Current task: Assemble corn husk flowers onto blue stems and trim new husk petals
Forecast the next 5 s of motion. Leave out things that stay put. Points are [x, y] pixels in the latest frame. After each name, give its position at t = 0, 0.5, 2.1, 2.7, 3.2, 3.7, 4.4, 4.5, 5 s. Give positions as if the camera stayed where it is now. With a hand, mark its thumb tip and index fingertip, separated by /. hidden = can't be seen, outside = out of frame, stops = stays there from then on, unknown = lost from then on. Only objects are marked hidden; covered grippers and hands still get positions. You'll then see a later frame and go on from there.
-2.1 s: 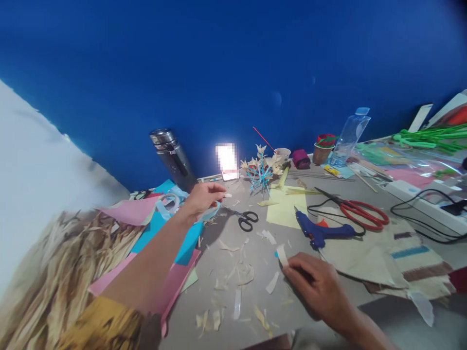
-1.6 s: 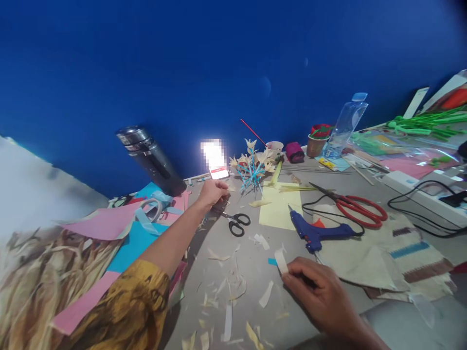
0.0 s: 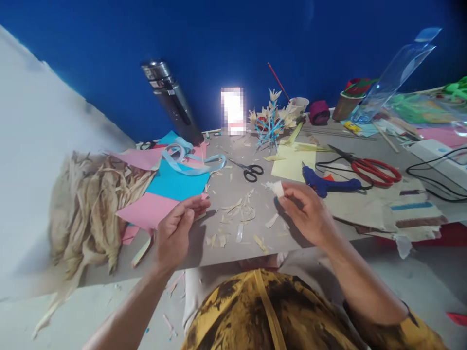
pale corn husk strip: [278, 190] [282, 187] [295, 199] [291, 199] stops
bunch of corn husk scraps: [239, 214] [239, 214] [277, 274] hidden hidden hidden hidden hidden hidden
left hand: [194, 210]/[201, 200] [204, 224]/[206, 210] [276, 271]/[281, 277] [208, 177]/[210, 161] [214, 177]/[223, 164] [220, 172]/[228, 162] [263, 229]/[266, 208] [267, 224]/[267, 199] [268, 246]/[269, 214]
right hand: [284, 199]/[283, 201] [279, 196]/[277, 198] [295, 207]/[293, 211] [294, 209]/[293, 215] stops

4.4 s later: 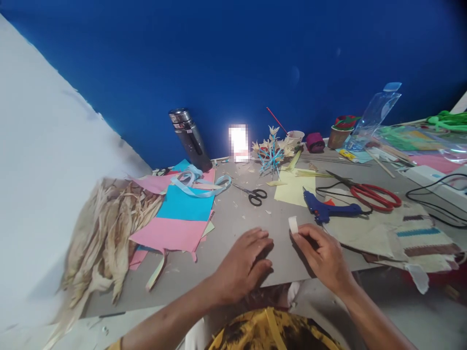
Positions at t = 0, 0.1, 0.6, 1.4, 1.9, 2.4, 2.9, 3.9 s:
left hand: [268, 253]/[271, 232] [273, 248]/[272, 222] [275, 273]/[274, 237] unknown

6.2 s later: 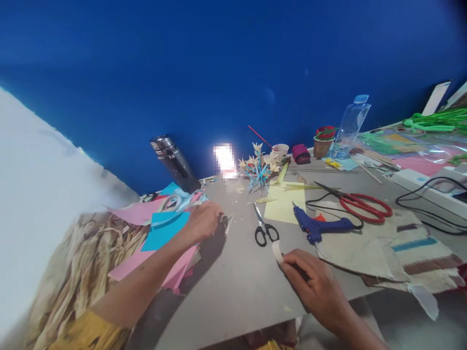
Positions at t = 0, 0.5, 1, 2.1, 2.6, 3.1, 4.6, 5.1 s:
pale corn husk strip: [277, 253] [277, 253] [277, 253] [277, 253] [279, 252] [256, 236] [230, 235] [229, 238]
left hand: [218, 212]/[223, 215] [249, 258]/[251, 237] [241, 236]/[247, 233] [240, 272]/[234, 245] outside/[282, 316] outside [231, 229]/[225, 232] [220, 225]/[212, 229]
right hand: [285, 263]/[283, 270] [285, 265]/[285, 273] [285, 264]/[285, 273] [284, 266]/[285, 272] [285, 265]/[285, 270] [260, 247]/[263, 254] [234, 241]/[239, 245] [239, 240]/[243, 246]

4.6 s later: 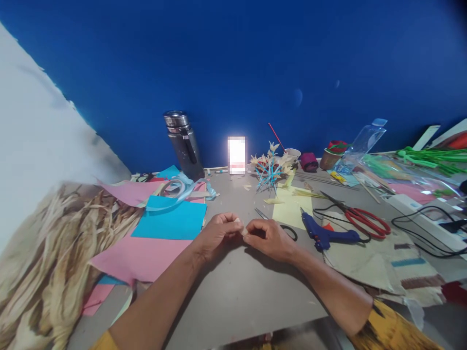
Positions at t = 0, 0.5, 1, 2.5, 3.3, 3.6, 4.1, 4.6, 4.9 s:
small black-handled scissors: [271, 223] [271, 223] hidden [281, 220] [263, 206] [255, 212] [241, 228] stops
pale corn husk strip: [243, 231] [243, 234] [245, 227] [242, 217] [243, 219] [231, 196] [233, 202] [230, 204] [230, 205]
left hand: [247, 226]/[238, 228] [237, 220]/[227, 223] [241, 221]/[236, 224] [245, 222]/[244, 218] [239, 218]/[233, 220] [222, 202]/[219, 205] [225, 203]/[225, 207] [231, 207]/[229, 210] [231, 207]/[227, 213]
right hand: [246, 238]/[250, 243] [252, 238]/[255, 244] [254, 230]/[255, 236] [280, 231]/[273, 229] [251, 217]/[255, 215] [253, 215]/[250, 226] [236, 239]/[246, 246] stops

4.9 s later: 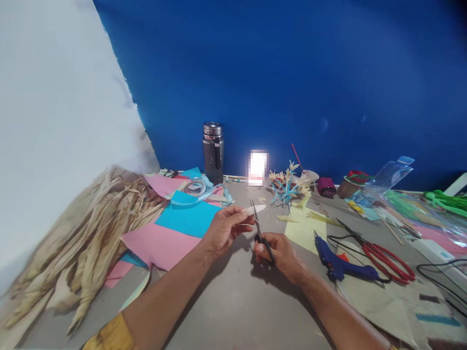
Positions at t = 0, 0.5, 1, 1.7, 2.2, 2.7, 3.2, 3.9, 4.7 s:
small black-handled scissors: [260, 235] [259, 237] [276, 229] [264, 233] [260, 239] [260, 241] [260, 242] [268, 232] [264, 248]
pale corn husk strip: [251, 211] [246, 211] [259, 238] [252, 219] [248, 219] [246, 218] [246, 217] [252, 219] [247, 221]
left hand: [252, 213]/[246, 218] [250, 213]/[246, 216] [265, 241]/[257, 241] [255, 220]/[249, 223] [249, 221]/[245, 221] [247, 219]/[244, 220] [249, 216]/[243, 219] [255, 220]/[250, 214] [245, 227]/[245, 209]
right hand: [254, 247]/[258, 255] [252, 247]/[262, 263] [261, 238]/[265, 234] [262, 239]/[260, 256] [257, 248]/[263, 268] [254, 250]/[265, 269] [253, 249]/[266, 267] [267, 236]/[262, 254] [264, 260]/[274, 276]

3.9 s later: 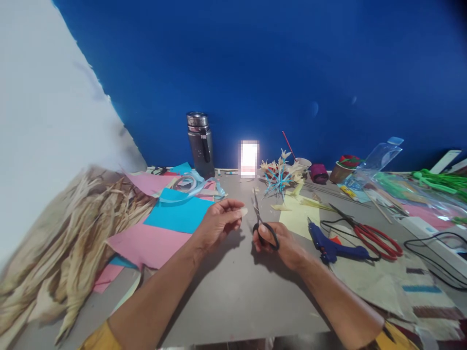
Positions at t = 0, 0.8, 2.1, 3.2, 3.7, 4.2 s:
small black-handled scissors: [260, 223] [256, 239] [255, 235] [277, 216] [276, 213] [272, 219]
pale corn husk strip: [243, 211] [239, 214] [237, 211] [258, 228] [256, 223] [256, 229]
left hand: [246, 212]/[241, 207] [236, 220]/[236, 202] [235, 211]/[231, 209] [258, 228]/[253, 230] [260, 227]/[251, 228] [260, 231]/[252, 234]
right hand: [259, 227]/[256, 245] [256, 252]/[268, 265] [249, 246]/[264, 261] [263, 227]/[264, 225] [263, 224]/[263, 221] [258, 232]/[260, 227]

